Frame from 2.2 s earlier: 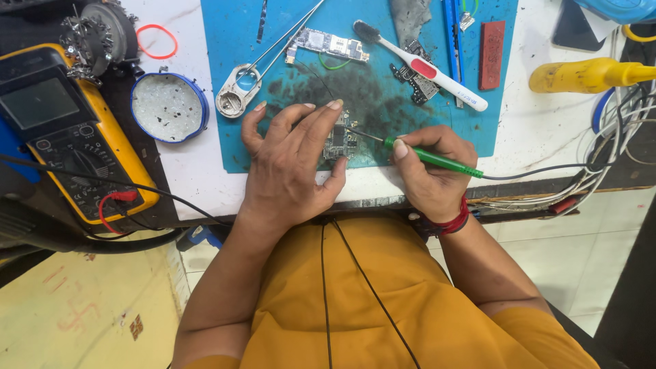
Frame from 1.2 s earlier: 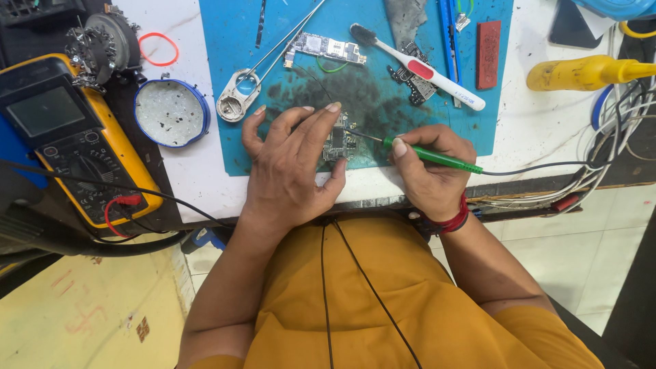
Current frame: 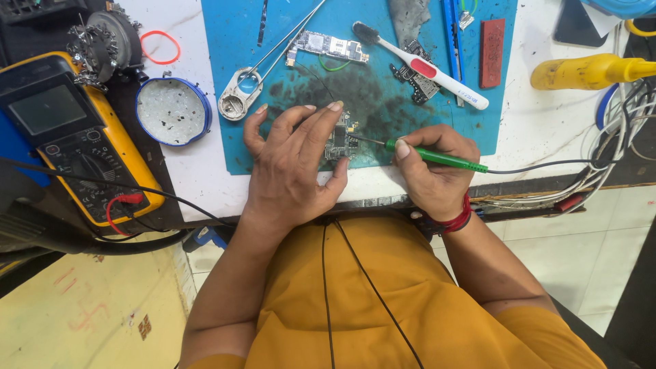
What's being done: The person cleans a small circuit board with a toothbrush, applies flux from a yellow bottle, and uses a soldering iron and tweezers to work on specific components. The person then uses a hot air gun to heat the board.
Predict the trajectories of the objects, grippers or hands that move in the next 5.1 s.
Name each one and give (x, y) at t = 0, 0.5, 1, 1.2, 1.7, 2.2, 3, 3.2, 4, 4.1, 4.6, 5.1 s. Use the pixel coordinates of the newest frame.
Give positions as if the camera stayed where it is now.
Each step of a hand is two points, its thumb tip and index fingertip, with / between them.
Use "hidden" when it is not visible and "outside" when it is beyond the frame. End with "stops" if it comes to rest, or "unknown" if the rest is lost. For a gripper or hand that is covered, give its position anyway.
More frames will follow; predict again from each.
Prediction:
green soldering iron: (428, 156) (429, 158) (440, 151) (441, 150) (424, 181) (443, 163) (436, 156) stops
metal tweezers: (284, 43) (284, 43) (284, 43) (284, 43) (301, 36) (237, 58) (100, 160) (105, 155) (114, 149) (115, 149) (84, 173) (242, 154)
left hand: (343, 160)/(336, 107) (344, 160)/(336, 108) (343, 160)/(336, 106) (345, 165)/(338, 109) (281, 56)/(276, 46) (242, 85)/(234, 73) (126, 135)/(102, 139) (134, 129)/(110, 133) (143, 124)/(122, 128) (144, 124)/(123, 128) (115, 145)/(90, 152) (274, 141)/(258, 136)
right hand: (402, 142)/(407, 146) (400, 143)/(406, 147) (416, 139)/(420, 138) (419, 134)/(425, 129) (406, 153)/(407, 148) (429, 133)/(427, 142) (419, 128)/(420, 133) (418, 127)/(419, 132) (415, 128)/(418, 132) (415, 129)/(418, 133) (420, 130)/(421, 133) (415, 138)/(417, 130)

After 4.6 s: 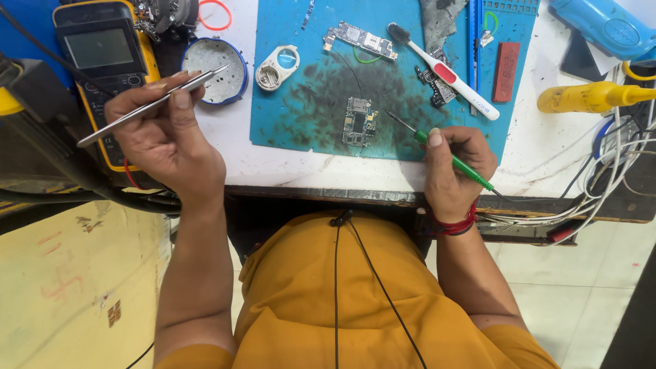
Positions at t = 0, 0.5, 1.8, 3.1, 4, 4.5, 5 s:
green soldering iron: (448, 157) (446, 156) (432, 164) (429, 167) (427, 168) (432, 168) (423, 173)
metal tweezers: (154, 105) (292, 115) (327, 122) stops
left hand: (180, 91)/(158, 92) (316, 115)/(305, 106) (347, 124)/(340, 117) (346, 125)/(338, 119) stops
right hand: (437, 133)/(437, 137) (432, 139)/(434, 133) (416, 150)/(425, 145) (410, 152)/(419, 151) (407, 153)/(417, 153) (415, 151)/(422, 149) (404, 155)/(414, 157)

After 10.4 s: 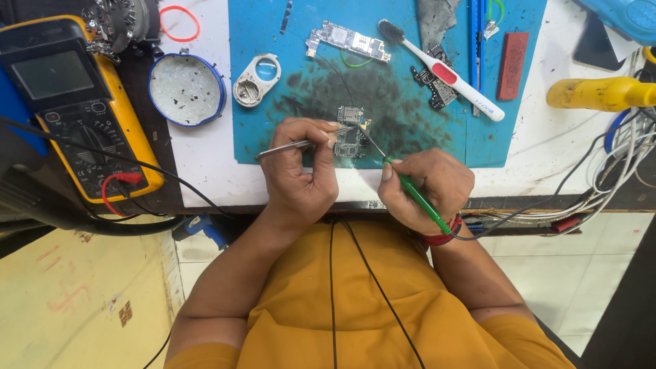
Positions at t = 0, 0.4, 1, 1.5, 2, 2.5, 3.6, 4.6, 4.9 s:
green soldering iron: (408, 184) (407, 185) (406, 185) (407, 186) (407, 187) (430, 170) (416, 179) stops
metal tweezers: (306, 142) (307, 143) (306, 143) (306, 143) (306, 143) (303, 139) (303, 144) (311, 161) (311, 160)
left hand: (332, 135)/(321, 134) (332, 136)/(321, 135) (333, 136)/(320, 135) (333, 136)/(320, 135) (333, 136)/(320, 135) (330, 136)/(319, 133) (328, 142)/(317, 136) (331, 150)/(321, 149) (329, 151)/(321, 150)
right hand: (388, 164)/(401, 165) (387, 165)/(400, 165) (387, 165)/(400, 167) (387, 165)/(400, 167) (387, 166)/(401, 166) (409, 152)/(419, 143) (395, 161)/(404, 148) (397, 163)/(407, 157) (394, 162)/(405, 156)

